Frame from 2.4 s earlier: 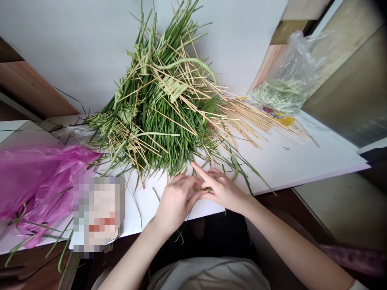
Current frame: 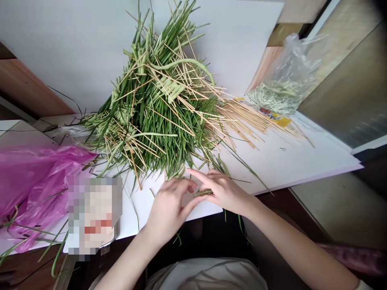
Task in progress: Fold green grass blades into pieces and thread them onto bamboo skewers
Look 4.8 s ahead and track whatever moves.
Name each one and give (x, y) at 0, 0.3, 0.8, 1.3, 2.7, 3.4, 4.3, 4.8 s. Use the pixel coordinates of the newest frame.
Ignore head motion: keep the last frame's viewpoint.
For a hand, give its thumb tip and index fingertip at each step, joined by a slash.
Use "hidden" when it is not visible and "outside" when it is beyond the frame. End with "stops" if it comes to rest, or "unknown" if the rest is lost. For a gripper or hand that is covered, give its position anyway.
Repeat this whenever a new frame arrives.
pale green grass stalk: (204, 193) (203, 191) (197, 194) (205, 204) (200, 195) (204, 202) (208, 198) (208, 200)
left hand: (201, 196)/(195, 189) (197, 192)/(196, 190) (202, 199)/(198, 194) (208, 204)/(201, 221) (200, 198)/(198, 196) (205, 206)/(206, 210) (199, 198)/(196, 189) (203, 199)/(204, 197)
right hand: (197, 195)/(185, 171) (199, 195)/(194, 182) (199, 188)/(203, 196) (207, 197)/(211, 206) (205, 191)/(198, 189) (206, 200)/(214, 216) (201, 200)/(192, 186) (202, 190)/(189, 189)

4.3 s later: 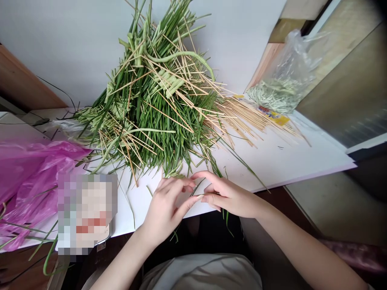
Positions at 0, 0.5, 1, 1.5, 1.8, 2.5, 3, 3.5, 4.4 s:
pale green grass stalk: (206, 196) (206, 197) (205, 203) (205, 213) (207, 219) (220, 200) (199, 209) (200, 211) (179, 213)
left hand: (197, 195)/(194, 186) (201, 197)/(202, 194) (205, 205)/(198, 200) (205, 211)/(204, 225) (208, 211)/(198, 235) (180, 182)/(178, 176) (205, 213)/(206, 210) (204, 216)/(202, 210) (182, 205)/(177, 230)
right hand: (198, 198)/(190, 184) (200, 188)/(186, 186) (198, 194)/(209, 210) (201, 211)/(214, 227) (205, 217)/(214, 232) (215, 203)/(209, 189) (199, 205)/(186, 193) (200, 209)/(207, 223) (226, 203)/(230, 212)

